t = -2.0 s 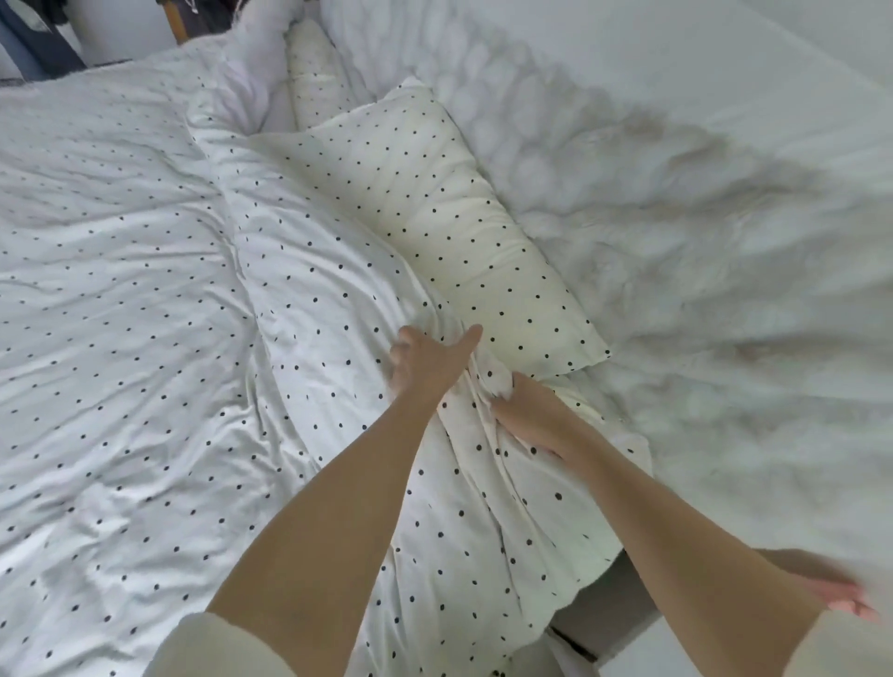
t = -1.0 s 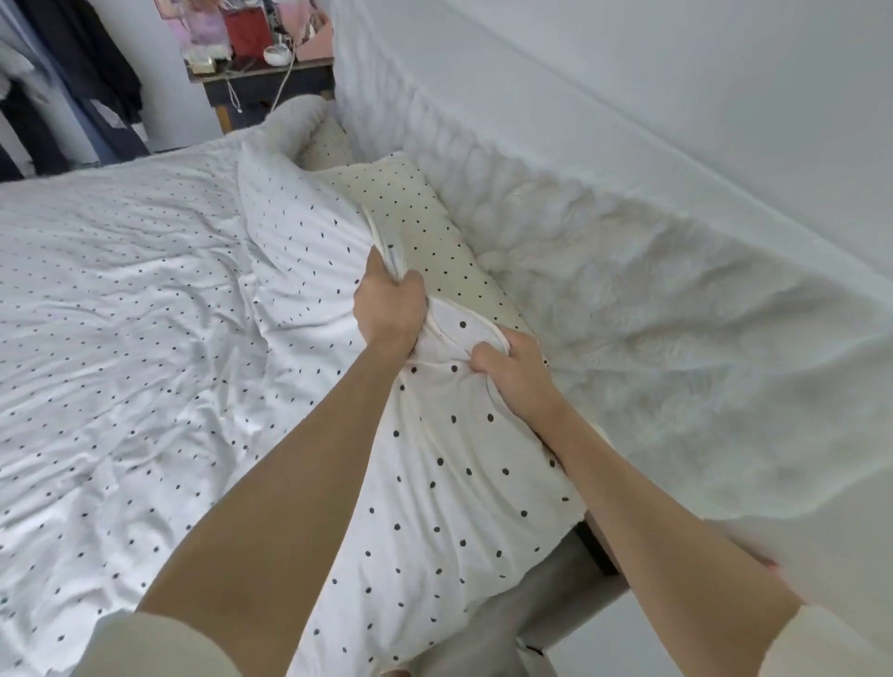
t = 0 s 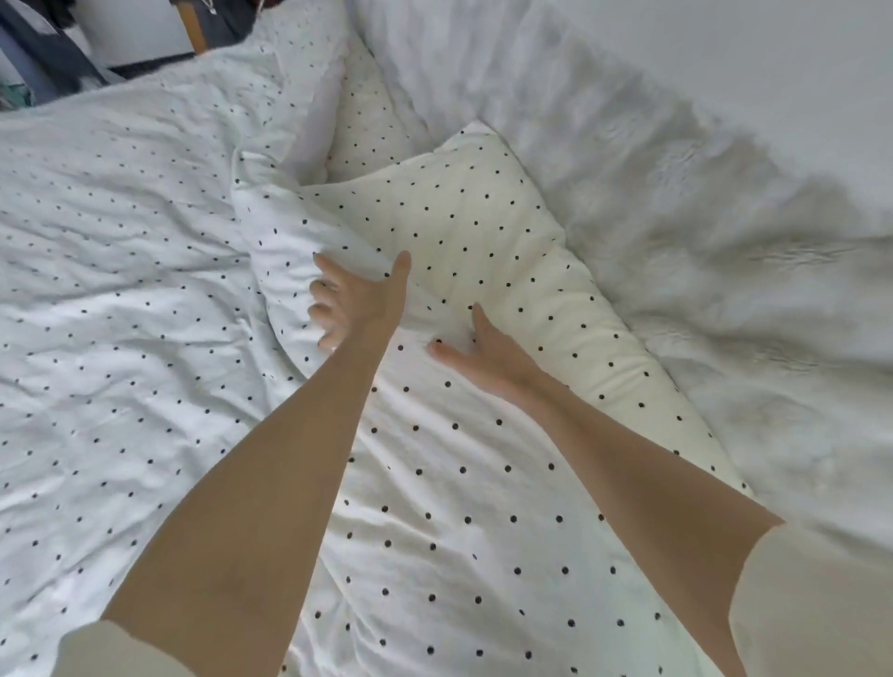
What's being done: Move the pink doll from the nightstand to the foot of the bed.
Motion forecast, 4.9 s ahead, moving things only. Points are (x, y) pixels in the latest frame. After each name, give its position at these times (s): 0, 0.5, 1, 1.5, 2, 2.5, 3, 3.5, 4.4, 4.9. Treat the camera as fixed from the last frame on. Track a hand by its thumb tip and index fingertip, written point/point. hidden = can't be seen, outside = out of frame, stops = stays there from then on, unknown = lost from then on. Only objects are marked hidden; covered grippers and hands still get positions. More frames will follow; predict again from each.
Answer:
white polka-dot duvet: (209, 349) (123, 344) (8, 398) (219, 395) (328, 507) outside outside outside outside outside
left hand: (406, 257)/(322, 258) (260, 281)/(240, 268) (261, 74)/(183, 40) (498, 374)/(462, 329) (600, 557)/(541, 486) outside/(738, 661) outside outside outside outside
right hand: (429, 344)/(465, 307) (339, 375)/(314, 365) (393, 269)/(351, 235) (599, 392)/(585, 391) (711, 588)/(704, 562) outside outside outside outside outside

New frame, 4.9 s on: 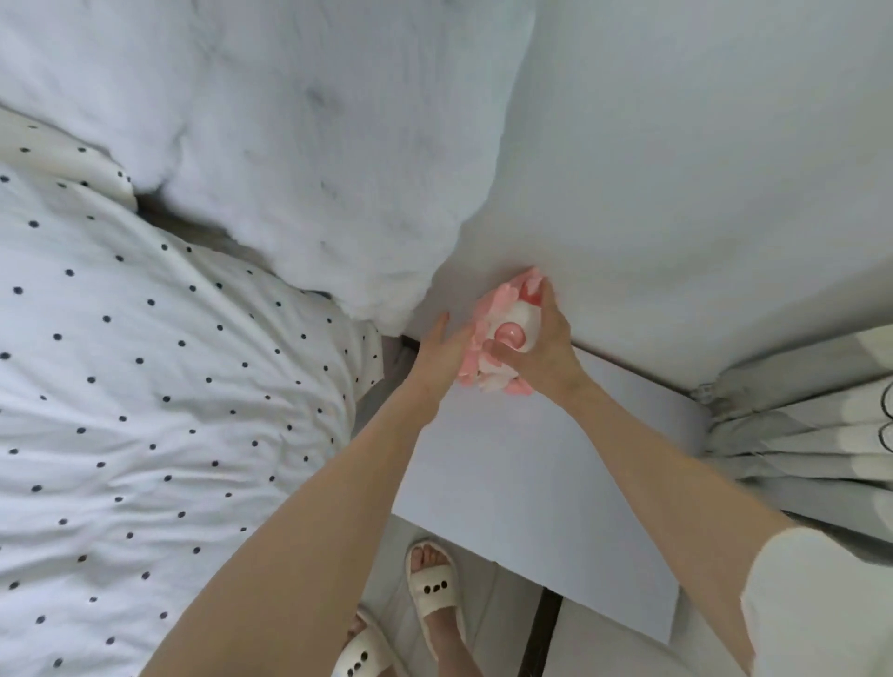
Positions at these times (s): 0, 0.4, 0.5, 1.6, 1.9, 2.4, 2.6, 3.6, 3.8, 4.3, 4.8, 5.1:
pink and white fox doll: (502, 338) (502, 335) (506, 339) (209, 505) outside hidden hidden hidden hidden hidden hidden hidden
left hand: (478, 322)/(453, 312) (470, 312)/(484, 325) (467, 317)/(491, 332) (56, 553)/(95, 466) unknown
right hand: (481, 341)/(530, 290) (489, 333)/(537, 297) (494, 336)/(532, 301) (326, 413)/(305, 448) outside unknown

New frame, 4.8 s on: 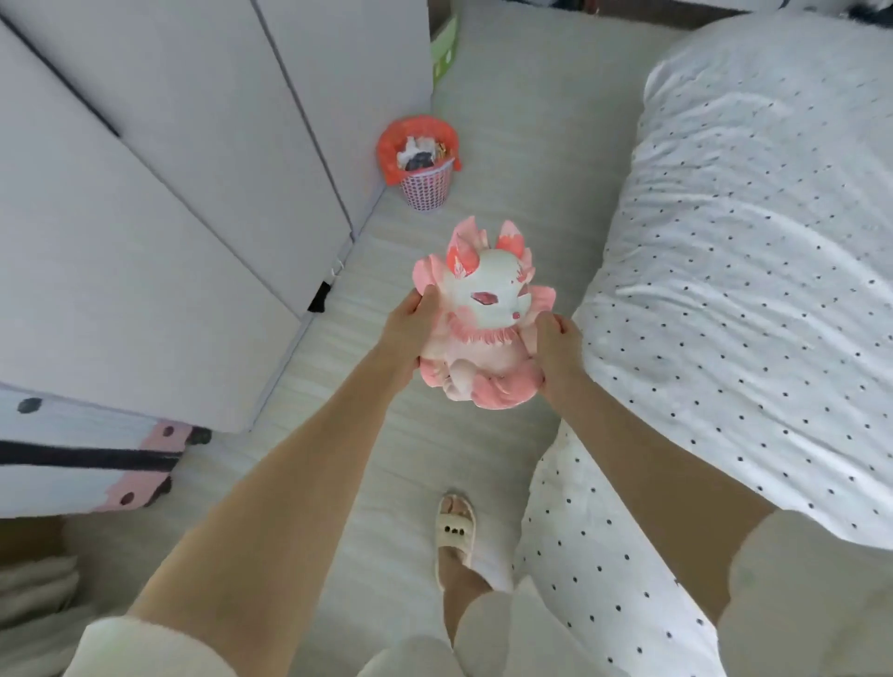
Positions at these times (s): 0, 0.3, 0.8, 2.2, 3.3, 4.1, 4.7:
pink and white fox doll: (481, 321) (577, 175) outside outside outside outside outside
left hand: (438, 284)/(456, 291) (550, 127)/(561, 138) outside outside outside outside outside
right hand: (542, 323)/(526, 336) (627, 193)/(612, 204) (811, 15)/(798, 23) outside outside outside outside

